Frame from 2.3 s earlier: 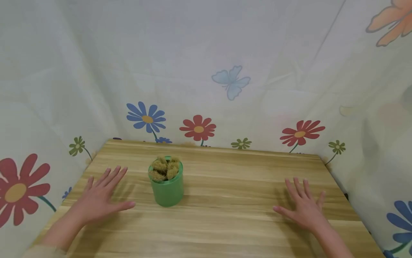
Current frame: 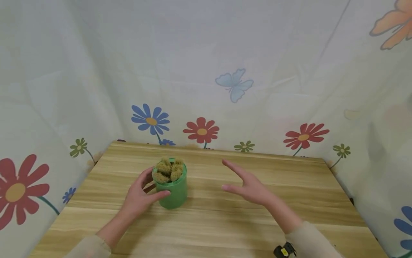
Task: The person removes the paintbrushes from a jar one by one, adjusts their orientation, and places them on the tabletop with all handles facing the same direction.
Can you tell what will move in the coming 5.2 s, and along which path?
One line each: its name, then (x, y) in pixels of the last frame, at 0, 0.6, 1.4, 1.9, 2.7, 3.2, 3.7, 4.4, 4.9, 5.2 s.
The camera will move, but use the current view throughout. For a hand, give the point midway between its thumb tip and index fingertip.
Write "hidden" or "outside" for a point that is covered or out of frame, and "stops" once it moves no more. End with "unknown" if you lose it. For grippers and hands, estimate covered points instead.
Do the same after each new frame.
orange-handled paintbrush: hidden hidden hidden hidden hidden (170, 177) (171, 175) (183, 156) (200, 149) (207, 159)
right hand: (218, 172) (199, 172) (183, 178) (176, 175) (171, 175) (169, 174) (171, 167) (190, 135) (205, 128) (210, 136)

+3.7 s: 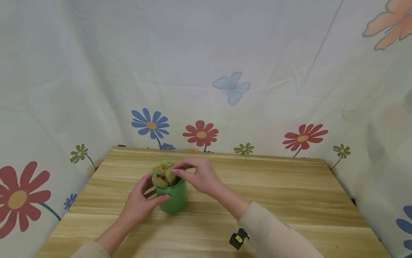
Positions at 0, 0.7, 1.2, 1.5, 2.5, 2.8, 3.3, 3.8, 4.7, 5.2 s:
orange-handled paintbrush: (171, 178) (181, 157) (197, 150) (205, 159) (211, 192) (209, 198) (206, 200) (204, 201) stops
right hand: (170, 170) (188, 138) (204, 131) (209, 139) (213, 166) (212, 171) (207, 173) (205, 176) (206, 171) (201, 164)

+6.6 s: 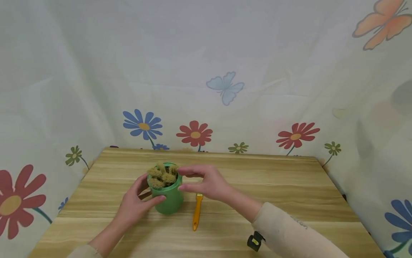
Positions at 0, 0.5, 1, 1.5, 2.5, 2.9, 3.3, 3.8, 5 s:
orange-handled paintbrush: (169, 179) (169, 179) (168, 178) (169, 177) (177, 161) (188, 151) (200, 153) (208, 167) (214, 192)
right hand: (175, 178) (169, 180) (164, 177) (166, 171) (177, 142) (191, 133) (202, 133) (207, 146) (213, 167)

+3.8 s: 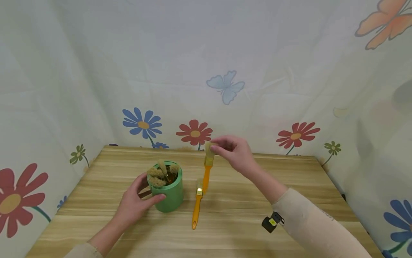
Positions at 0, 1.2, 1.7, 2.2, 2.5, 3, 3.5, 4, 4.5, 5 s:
orange-handled paintbrush: (208, 168) (213, 192) (211, 199) (211, 201) (211, 203) (212, 205) (213, 208) stops
right hand: (207, 146) (213, 166) (212, 172) (211, 173) (210, 175) (211, 177) (213, 177) (214, 172) (209, 166) (197, 162)

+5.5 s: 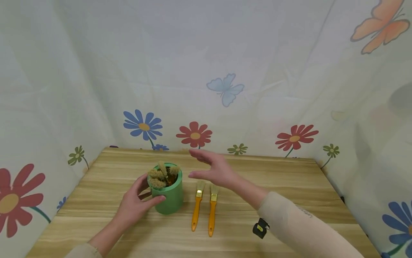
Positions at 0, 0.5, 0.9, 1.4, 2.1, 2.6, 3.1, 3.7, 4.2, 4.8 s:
orange-handled paintbrush: (174, 173) (174, 173) (174, 173) (173, 172) (173, 170) (174, 168) (180, 161) (195, 156) (210, 164) (220, 171)
right hand: (186, 162) (178, 163) (173, 166) (171, 166) (171, 162) (175, 152) (185, 144) (203, 136) (215, 143) (223, 151)

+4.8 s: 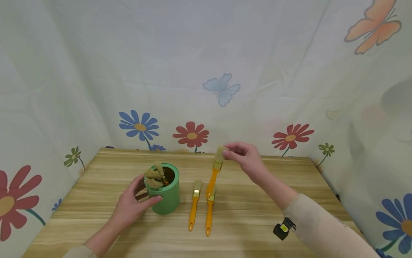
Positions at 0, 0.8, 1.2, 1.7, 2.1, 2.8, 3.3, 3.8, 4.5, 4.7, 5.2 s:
orange-handled paintbrush: (216, 171) (223, 185) (225, 190) (224, 201) (224, 207) stops
right hand: (219, 151) (225, 164) (226, 167) (224, 176) (223, 181) (223, 183) (222, 182) (222, 182) (225, 180) (227, 177) (223, 167)

